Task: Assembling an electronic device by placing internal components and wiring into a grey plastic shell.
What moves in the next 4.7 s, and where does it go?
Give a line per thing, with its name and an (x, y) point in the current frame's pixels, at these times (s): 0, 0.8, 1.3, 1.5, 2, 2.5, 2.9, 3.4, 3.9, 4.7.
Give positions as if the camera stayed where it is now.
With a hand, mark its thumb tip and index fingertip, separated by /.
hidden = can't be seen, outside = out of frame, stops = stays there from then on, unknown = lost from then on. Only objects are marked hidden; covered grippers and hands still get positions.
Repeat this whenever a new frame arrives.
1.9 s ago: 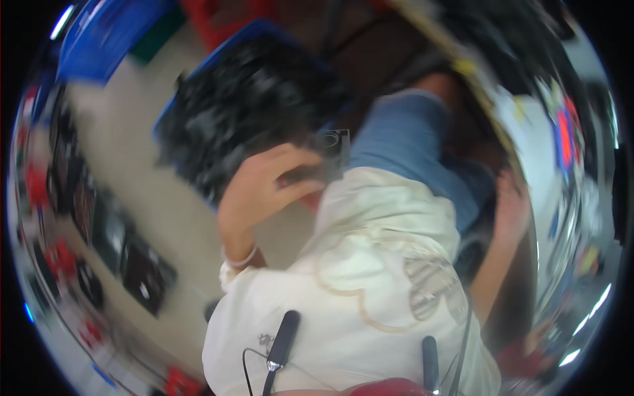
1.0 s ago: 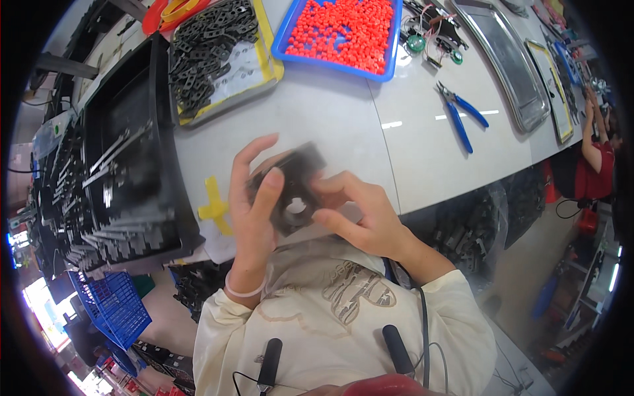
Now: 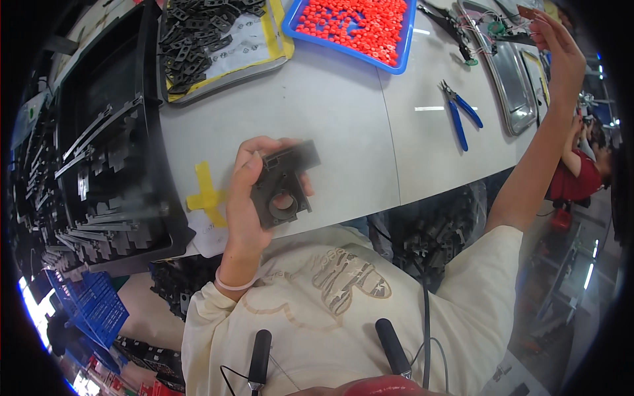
grey plastic shell: (281, 182) (282, 167) (299, 161) (300, 158) (308, 149) (304, 130) (310, 129) (311, 130) (314, 131) (294, 127)
blue-handled cutters: (459, 110) (462, 111) (472, 153) (495, 96) (443, 17) (441, 18) stops
wiring assembly with brown circuit board: (500, 30) (412, 51) stops
wiring assembly with green circuit board: (458, 36) (385, 82) stops
small grey two-hole button holder: hidden hidden hidden hidden hidden hidden hidden hidden outside (286, 138)
left hand: (251, 156)/(274, 144) (288, 153)/(270, 123) (296, 148)/(290, 131) (296, 148)/(293, 127) (328, 198)/(326, 158) (304, 170)/(319, 150) (311, 171)/(322, 148) (309, 170)/(319, 140) (311, 168)/(305, 129) (274, 139)/(288, 119)
right hand: (544, 24)/(537, 12) (457, 105)/(466, 82) (473, 165)/(479, 134) (504, 113)/(504, 86) (452, 35)/(445, 17) outside (333, 37)/(325, 22) (330, 23)/(323, 14) (245, 1)/outside outside

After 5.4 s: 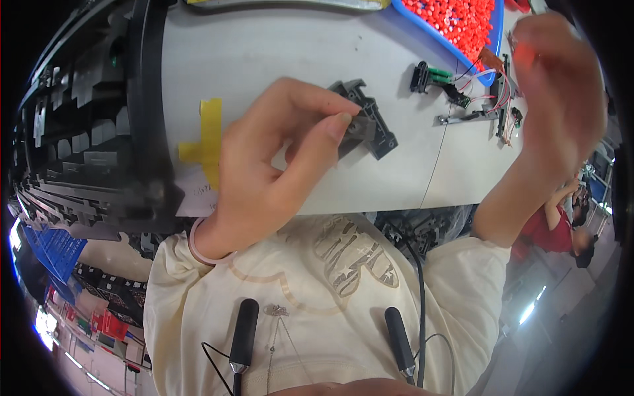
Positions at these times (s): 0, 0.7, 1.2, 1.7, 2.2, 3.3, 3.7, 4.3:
small grey two-hole button holder: (357, 134) (366, 129) (357, 126) (361, 125) (370, 137) (347, 152) (347, 146) (345, 138)
red plastic button: (524, 54) hidden hidden hidden hidden (355, 156) (357, 152) hidden
left hand: (334, 121)/(340, 109) (349, 138)/(353, 129) (351, 140)/(343, 123) (349, 138)/(345, 117) (353, 153)/(355, 120) (335, 175)/(346, 131) (333, 158)/(341, 119) (345, 155)/(344, 121)
right hand: (511, 56)/(524, 37) (379, 134)/(377, 142) (363, 141)/(370, 126) (377, 143)/(366, 134) (372, 148)/(379, 125) outside outside (370, 147)/(368, 142)

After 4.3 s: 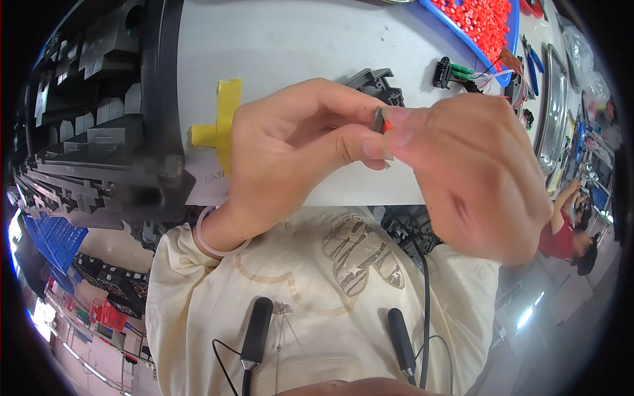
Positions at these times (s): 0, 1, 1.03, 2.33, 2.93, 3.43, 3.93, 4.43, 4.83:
grey plastic shell: (374, 89) (377, 112) (377, 111) (340, 161) (329, 159) (332, 168) (324, 175) (344, 197) (383, 199)
wiring assembly with brown circuit board: (509, 73) (509, 73) (509, 73) (513, 100) (528, 151) (532, 159) (523, 175) (523, 170) (525, 190)
wiring assembly with green circuit board: (466, 81) (466, 81) (466, 81) (466, 81) (490, 157) (486, 143) (479, 164) (463, 154) (455, 174)
small grey two-hole button holder: (379, 124) (391, 39) (387, 42) (395, 48) stops
red plastic button: (387, 126) hidden hidden (402, 50) stops
left hand: (382, 140)/(377, 107) (360, 134)/(354, 71) (361, 138)/(354, 76) (273, 107)/(372, 102) (255, 110)/(356, 93) (271, 127)/(361, 107) (261, 139)/(355, 112) (314, 191)/(385, 144) (388, 239)/(428, 167)
right hand: (404, 135)/(412, 126) (414, 53)/(411, 38) (410, 55)/(407, 41) (517, 80)/(509, 66) (579, 198)/(584, 166) (588, 185)/(595, 161) (573, 195)/(579, 170) (594, 239)/(609, 194) (585, 270)/(607, 234)

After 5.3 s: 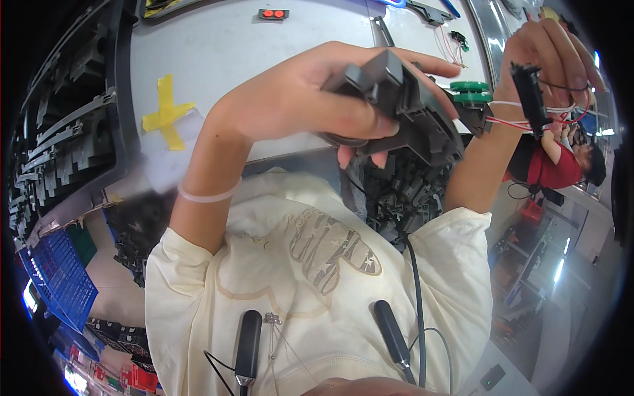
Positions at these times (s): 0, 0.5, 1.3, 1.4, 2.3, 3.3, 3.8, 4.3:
grey plastic shell: (391, 107) (407, 118) (386, 89) (386, 89) (416, 121) (392, 92) (337, 68) (348, 104)
wiring assembly with brown circuit board: (510, 107) (497, 110) (503, 86) (505, 87) (506, 103) (504, 93) hidden hidden
wiring assembly with green circuit board: (448, 89) (432, 93) (447, 67) (448, 70) (454, 88) (418, 55) (391, 84) (391, 84)
left hand: (382, 122)/(435, 99) (384, 151)/(429, 118) (396, 92)/(409, 74) (396, 93)/(410, 79) (396, 152)/(443, 106) (396, 107)/(408, 60) (306, 3)/(347, 17) (305, 26)/(380, 67)
right hand: (590, 112)/(594, 97) (573, 115)/(578, 99) (582, 111)/(584, 99) (581, 112)/(583, 100) (570, 115)/(573, 104) (573, 91)/(572, 66) unknown

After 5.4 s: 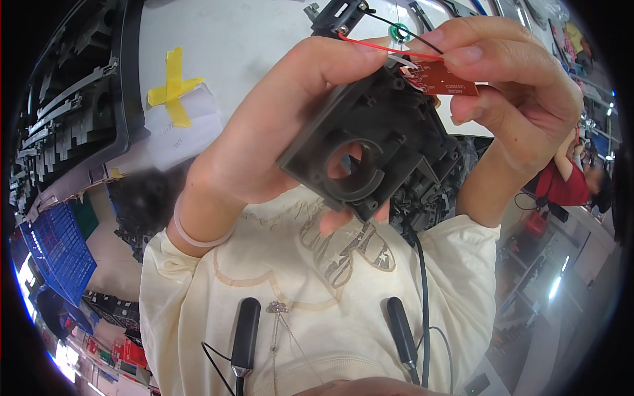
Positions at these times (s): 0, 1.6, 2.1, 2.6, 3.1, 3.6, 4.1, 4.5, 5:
grey plastic shell: (369, 144) (343, 86) (341, 45) (252, 91) (205, 87) (202, 76) (183, 76) (177, 99) (186, 105)
wiring assembly with brown circuit board: (411, 64) outside (443, 9) outside (413, 12) (426, 32) stops
small grey two-hole button holder: outside outside outside outside outside outside (286, 58) (294, 74) (286, 78)
red plastic button: outside outside outside outside outside (291, 14) (292, 61) (289, 70) (286, 82)
left hand: (339, 9)/(410, 68) (316, 37)/(368, 52) outside (108, 98)/(260, 10) (125, 67)/(220, 29) (127, 56)/(225, 14) (74, 137)/outside (73, 233)/outside (94, 241)/(133, 3)

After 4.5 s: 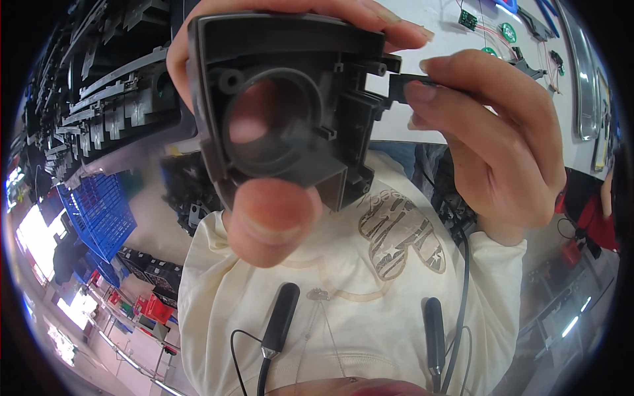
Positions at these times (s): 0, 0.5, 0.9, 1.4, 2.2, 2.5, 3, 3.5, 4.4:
grey plastic shell: (292, 109) (303, 119) (298, 117) (295, 108) (294, 133) (298, 142) (327, 98) (312, 75) (327, 77)
small grey two-hole button holder: (406, 88) (396, 89) (388, 92) (386, 90) (396, 89) (388, 98) (393, 88) (384, 74) (355, 47)
red plastic button: (398, 80) (393, 93) (381, 94) (382, 92) (380, 86) (373, 94) (380, 84) (375, 74) (344, 37)
red plastic button: hidden hidden hidden hidden (401, 92) (392, 100) (400, 90) (394, 75) (364, 55)
left hand: (138, 247)/outside (165, 257)/outside (183, 252)/outside (192, 224)/(259, 8) (187, 138)/(257, 67) (192, 140)/(274, 58) (228, 149)/outside (184, 19)/outside (197, 3)/outside
right hand: (426, 90)/(427, 79) (415, 117)/(417, 93) (405, 135)/(402, 81) (425, 143)/(411, 101) (459, 126)/(416, 55) (416, 120)/(396, 70) (406, 100)/(406, 67) (366, 69)/(383, 54) (380, 77)/(390, 55)

